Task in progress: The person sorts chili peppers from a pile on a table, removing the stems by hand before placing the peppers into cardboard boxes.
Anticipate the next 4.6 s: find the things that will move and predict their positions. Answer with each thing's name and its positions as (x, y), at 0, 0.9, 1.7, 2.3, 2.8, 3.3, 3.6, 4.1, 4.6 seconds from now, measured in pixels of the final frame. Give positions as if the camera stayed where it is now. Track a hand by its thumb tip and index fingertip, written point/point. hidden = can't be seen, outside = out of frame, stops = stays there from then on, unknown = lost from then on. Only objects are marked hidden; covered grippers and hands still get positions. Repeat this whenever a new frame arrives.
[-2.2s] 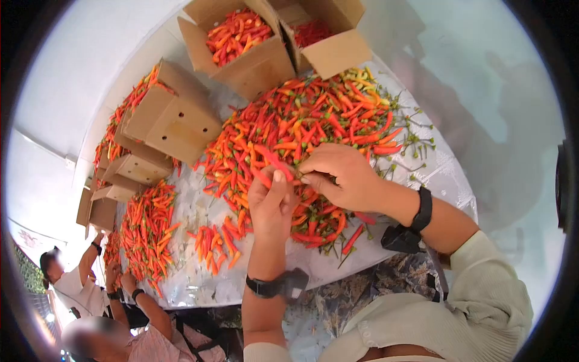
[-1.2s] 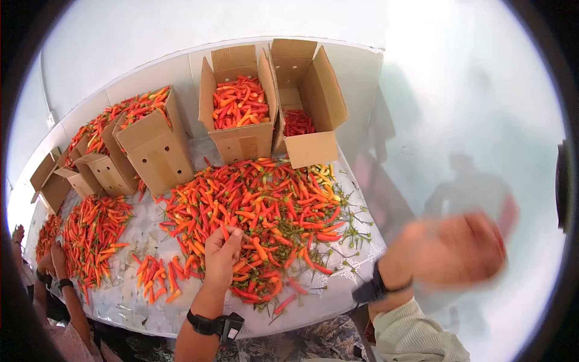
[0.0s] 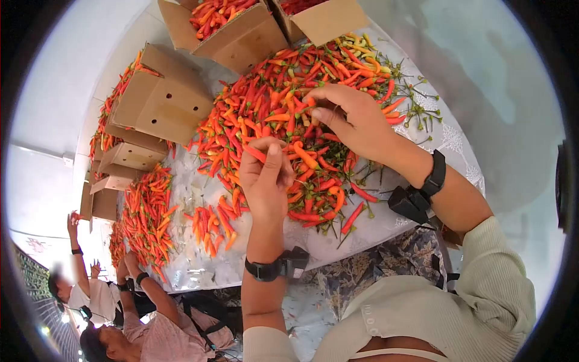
bunch of red and orange chili peppers: (256, 154) (252, 154) (269, 152) (270, 149) (260, 144) (247, 149) (247, 149) (257, 148) (256, 148)
orange chili pepper: (306, 105) (273, 151) (275, 155) (276, 151) (266, 148) (250, 146) (251, 146) (261, 145) (260, 145)
left hand: (271, 144)/(277, 142) (273, 145)/(274, 141) (274, 151)/(288, 152) (286, 148)/(290, 150) (267, 142)/(284, 156) (259, 143)/(260, 142) (258, 144)/(263, 144) (265, 144)/(271, 148) (264, 144)/(269, 148)
right hand: (317, 114)/(315, 100) (299, 161)/(306, 152) (308, 172)/(313, 167) (308, 171)/(312, 164) (308, 164)/(315, 162) (314, 123)/(297, 107) (307, 126)/(301, 115) (306, 124)/(307, 117) (313, 116)/(326, 113)

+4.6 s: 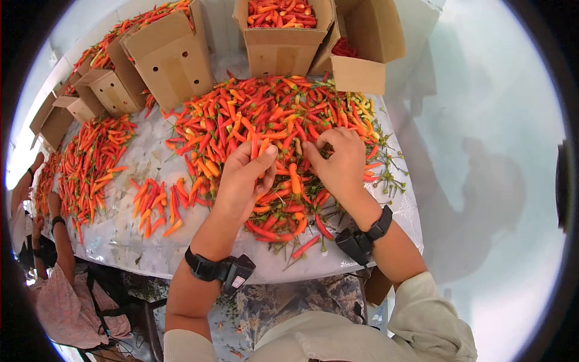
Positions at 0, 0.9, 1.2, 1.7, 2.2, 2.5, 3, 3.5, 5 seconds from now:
bunch of red and orange chili peppers: (259, 148) (260, 150) (262, 157) (272, 161) (269, 162) (269, 155) (254, 150) (253, 151) (272, 163)
red-orange chili pepper: hidden (303, 130) (277, 158) (281, 166) (277, 165) (278, 163) (254, 145) hidden hidden
left hand: (269, 147)/(270, 153) (279, 151)/(278, 149) (287, 157)/(283, 152) (284, 158)/(287, 161) (280, 158)/(285, 168) (277, 150)/(282, 165) (265, 144)/(267, 145) (269, 148)/(270, 148) (281, 162)/(284, 168)
right hand: (312, 145)/(325, 148) (308, 149)/(318, 143) (295, 172)/(300, 164) (300, 185)/(306, 182) (302, 191)/(302, 186) (298, 190)/(301, 186) (304, 158)/(303, 149) (304, 158)/(308, 152) (295, 193)/(297, 191)

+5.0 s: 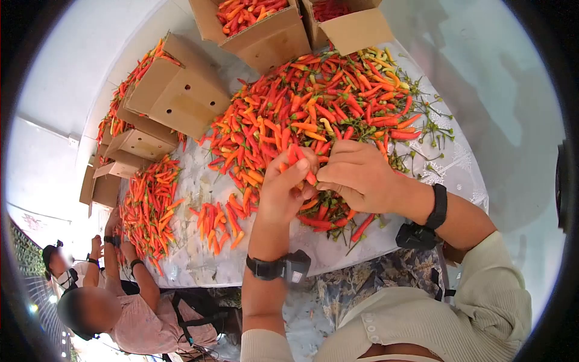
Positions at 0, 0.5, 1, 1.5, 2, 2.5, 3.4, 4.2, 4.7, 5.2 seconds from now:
bunch of red and orange chili peppers: (293, 161) (291, 164) (288, 165) (288, 165) (278, 158) (277, 154) (287, 158) (276, 160) stops
red chili pepper: (305, 167) (295, 154) (290, 154) (292, 158) (290, 156) hidden hidden hidden hidden hidden
long red chili pepper: hidden hidden hidden hidden hidden hidden hidden (325, 110) (293, 156) (293, 154)
left hand: (301, 157)/(308, 161) (318, 159)/(304, 153) (310, 153)/(300, 154) (308, 151)/(302, 153) (285, 147)/(296, 151) (277, 140)/(294, 147) (304, 145)/(305, 151) (301, 147)/(295, 146) (306, 148)/(301, 143) (292, 145)/(302, 147)
right hand: (325, 183)/(325, 181) (325, 165)/(334, 167) (322, 161)/(325, 151) (323, 165)/(323, 157) (325, 171)/(322, 167) (342, 112)/(346, 98) (329, 157)/(327, 150) (349, 118)/(354, 105) (321, 155)/(324, 154) (324, 167)/(328, 162)

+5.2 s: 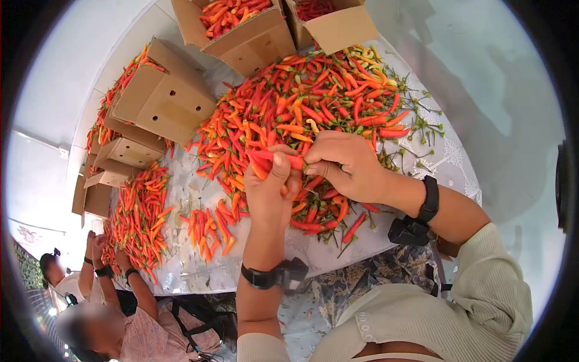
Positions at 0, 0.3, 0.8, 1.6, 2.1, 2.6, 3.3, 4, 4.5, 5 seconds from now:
bunch of red and orange chili peppers: (262, 163) (260, 159) (257, 158) (267, 158) (272, 163) (272, 164) (256, 161) (273, 169) (260, 167) (273, 165)
long red chili pepper: (278, 158) (276, 157) (262, 153) hidden hidden hidden hidden hidden hidden hidden
red-orange chili pepper: hidden hidden hidden (298, 135) (289, 155) (289, 159) hidden hidden hidden hidden
small red chili pepper: hidden hidden hidden hidden hidden hidden hidden (295, 160) (289, 157) (283, 153)
left hand: (276, 150)/(287, 150) (266, 147)/(284, 154) (264, 147)/(270, 147) (290, 149)/(285, 147) (295, 155)/(289, 150) (284, 153)/(289, 154) (278, 152)/(275, 146) (303, 162)/(291, 152) (288, 152)/(278, 150) (293, 155)/(291, 147)
right hand: (310, 170)/(315, 165) (308, 178)/(309, 172) (324, 129)/(327, 106) (320, 138)/(321, 128) (315, 167)/(318, 157) (317, 166)/(315, 163) (325, 133)/(323, 113) (315, 159)/(315, 150) (318, 159)/(322, 149) (312, 166)/(303, 149)

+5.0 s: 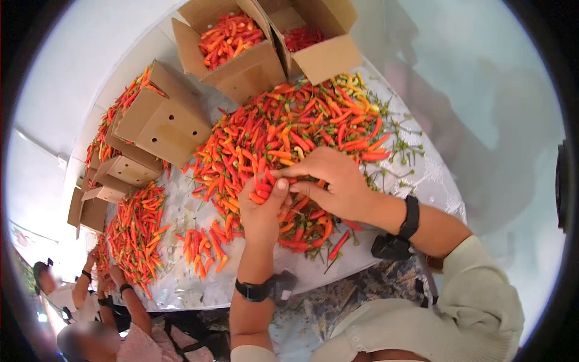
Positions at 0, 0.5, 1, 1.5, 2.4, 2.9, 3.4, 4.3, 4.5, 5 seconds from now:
bunch of red and orange chili peppers: (262, 188) (249, 188) (250, 185) (264, 188) (253, 190) (257, 188) (250, 190) (262, 184) (254, 186) (255, 186)
red-orange chili pepper: hidden hidden hidden hidden (272, 176) (275, 183) (254, 178) hidden hidden hidden
left hand: (281, 179)/(279, 172) (262, 175)/(263, 174) (264, 171)/(263, 172) (280, 172)/(276, 174) (269, 175)/(269, 169) (265, 178)/(275, 177) (243, 172)/(249, 169) (278, 174)/(279, 171) (270, 174)/(270, 169) (267, 173)/(269, 168)

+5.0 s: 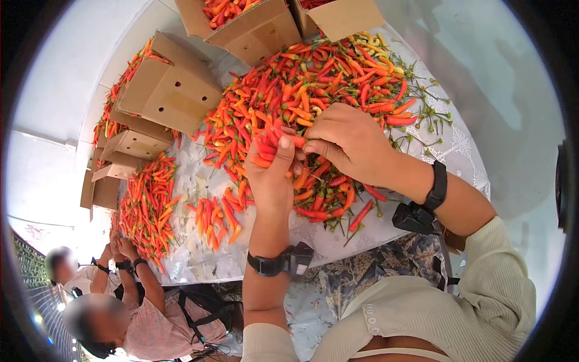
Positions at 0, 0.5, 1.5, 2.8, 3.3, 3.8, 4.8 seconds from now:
bunch of red and orange chili peppers: (269, 148) (267, 152) (267, 156) (259, 158) (263, 156) (277, 147) (271, 155)
orange chili pepper: hidden hidden (303, 119) (263, 148) hidden hidden hidden
yellow-orange chili pepper: hidden hidden hidden hidden hidden (311, 115) (294, 149)
left hand: (282, 134)/(284, 129) (269, 139)/(284, 134) (271, 139)/(271, 131) (245, 142)/(258, 138) (259, 138)/(262, 138) (293, 137)/(297, 135) (279, 144)/(284, 136)
right hand: (314, 148)/(315, 141) (313, 156)/(312, 152) (322, 118)/(325, 110) (317, 144)/(318, 135) (344, 173)/(338, 157) (326, 117)/(329, 108) (314, 160)/(317, 150)

